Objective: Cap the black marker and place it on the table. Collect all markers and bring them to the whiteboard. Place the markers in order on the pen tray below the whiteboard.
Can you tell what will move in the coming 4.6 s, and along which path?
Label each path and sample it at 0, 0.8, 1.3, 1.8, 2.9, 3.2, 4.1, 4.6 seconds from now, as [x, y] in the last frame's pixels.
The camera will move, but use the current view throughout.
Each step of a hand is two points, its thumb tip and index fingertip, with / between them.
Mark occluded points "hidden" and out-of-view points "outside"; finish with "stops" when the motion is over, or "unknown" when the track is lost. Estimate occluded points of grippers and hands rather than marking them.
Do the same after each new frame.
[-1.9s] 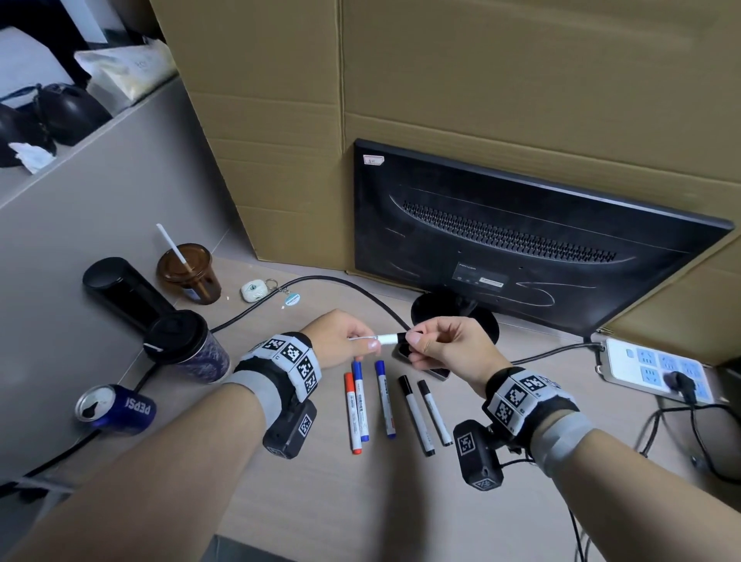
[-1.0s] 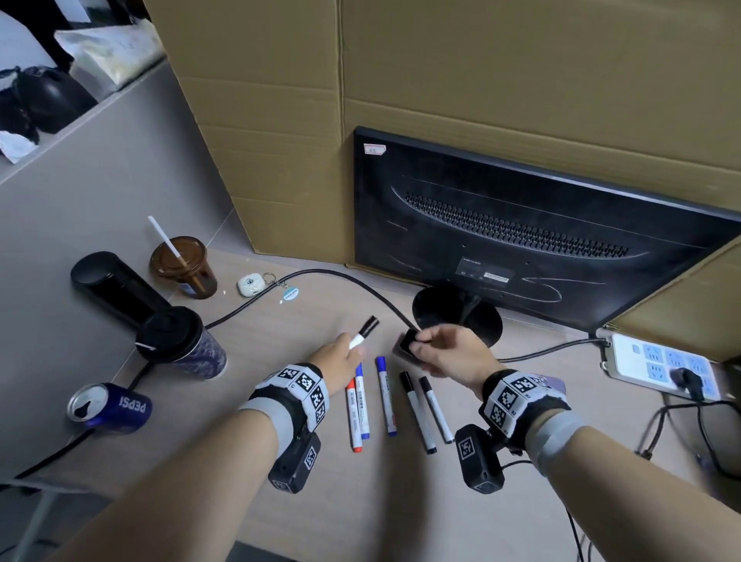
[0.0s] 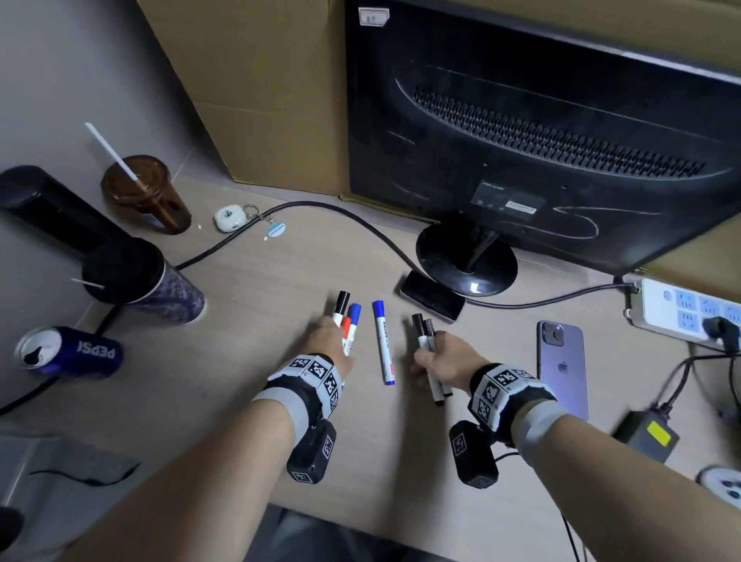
black-capped white marker: [337, 317] [300, 318] [192, 354] outside hidden hidden hidden hidden
red-capped marker: [344, 337] [293, 355] [185, 429] outside outside hidden outside outside
blue marker with rounded cap: [350, 333] [302, 340] [171, 401] outside hidden hidden hidden hidden
blue marker with square cap: [383, 342] [387, 344] [245, 349] outside hidden hidden hidden hidden
black-capped white marker: [428, 359] [390, 327] [252, 336] outside hidden hidden hidden hidden
slim marker with dark gray cap: [438, 357] [340, 357] [254, 357] outside hidden hidden hidden hidden
left hand: [347, 358]/[330, 332] [318, 353]/[308, 327] [222, 370]/[222, 362] outside outside unknown
right hand: [419, 356]/[420, 365] [377, 330]/[389, 342] [236, 327]/[255, 336] outside unknown

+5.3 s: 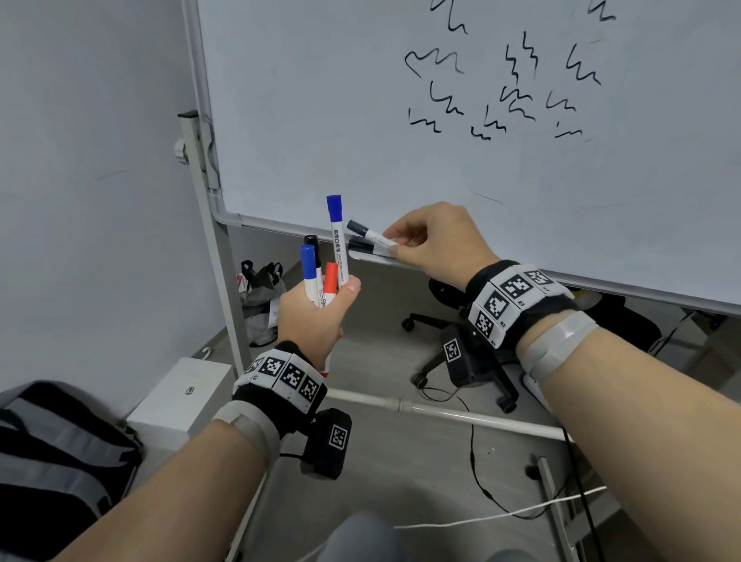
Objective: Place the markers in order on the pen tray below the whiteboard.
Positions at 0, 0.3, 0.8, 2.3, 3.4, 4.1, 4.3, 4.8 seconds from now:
black-capped white marker: [316, 272] [316, 276] [341, 276] [371, 267] [395, 263] [447, 273] [491, 283] [518, 288]
red-capped marker: [330, 302] [329, 306] [347, 306] [369, 306] [384, 293] [428, 319] [471, 315] [509, 291]
blue marker with rounded cap: [311, 287] [310, 291] [330, 290] [354, 282] [372, 277] [413, 283] [442, 298] [454, 298]
blue marker with square cap: [339, 245] [339, 250] [371, 249] [500, 272] [517, 278] [538, 286] stops
slim marker with dark gray cap: [383, 241] [380, 247] [399, 252] stops
left hand: [353, 277]/[341, 295] [352, 282]/[334, 305] [376, 286]/[355, 308] [384, 272]/[379, 255] [402, 274]/[396, 255] [433, 264]/[430, 282] [466, 269]/[467, 274] [482, 272]/[490, 262]
right hand: [391, 249]/[385, 238] [388, 256]/[383, 248] [370, 251]/[372, 248] [495, 267]/[483, 262] [508, 276]/[488, 266] [490, 255]/[477, 250] [487, 300]/[485, 260] [499, 283]/[508, 251]

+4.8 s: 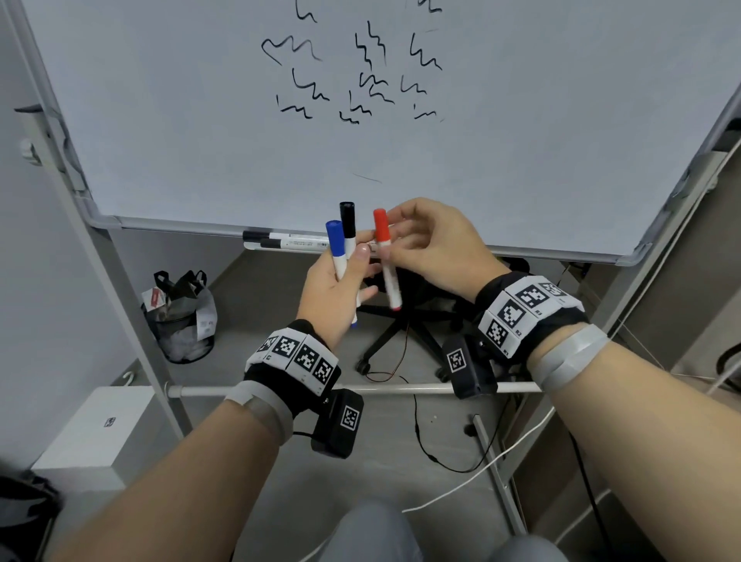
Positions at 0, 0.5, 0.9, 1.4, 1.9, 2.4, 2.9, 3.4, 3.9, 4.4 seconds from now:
black-capped white marker: [350, 246] [317, 237] [330, 239] [329, 240] [354, 244] [394, 215] [386, 236] [398, 236] [398, 236] hidden
red-capped marker: [388, 260] [399, 246] [394, 251] [394, 252] [393, 251] [392, 250] [392, 250] [392, 250] hidden hidden
blue marker with rounded cap: [343, 272] [319, 262] [325, 264] [323, 264] [335, 269] [334, 268] [330, 269] [334, 258] [297, 241] [295, 220]
left hand: [363, 245]/[372, 236] [334, 244]/[342, 241] [341, 246]/[350, 236] [339, 249]/[335, 249] [355, 242]/[364, 249] [331, 242]/[340, 252] [323, 247]/[340, 253] [325, 241]/[347, 242] [289, 231]/[292, 223] [258, 245]/[237, 232]
right hand: [380, 253]/[386, 224] [395, 245]/[387, 234] [391, 249]/[384, 240] [398, 244]/[389, 240] [361, 233]/[366, 225] [396, 216]/[392, 207] [391, 239]/[386, 232] [367, 227]/[368, 227] [309, 262]/[308, 237] [315, 226]/[306, 214]

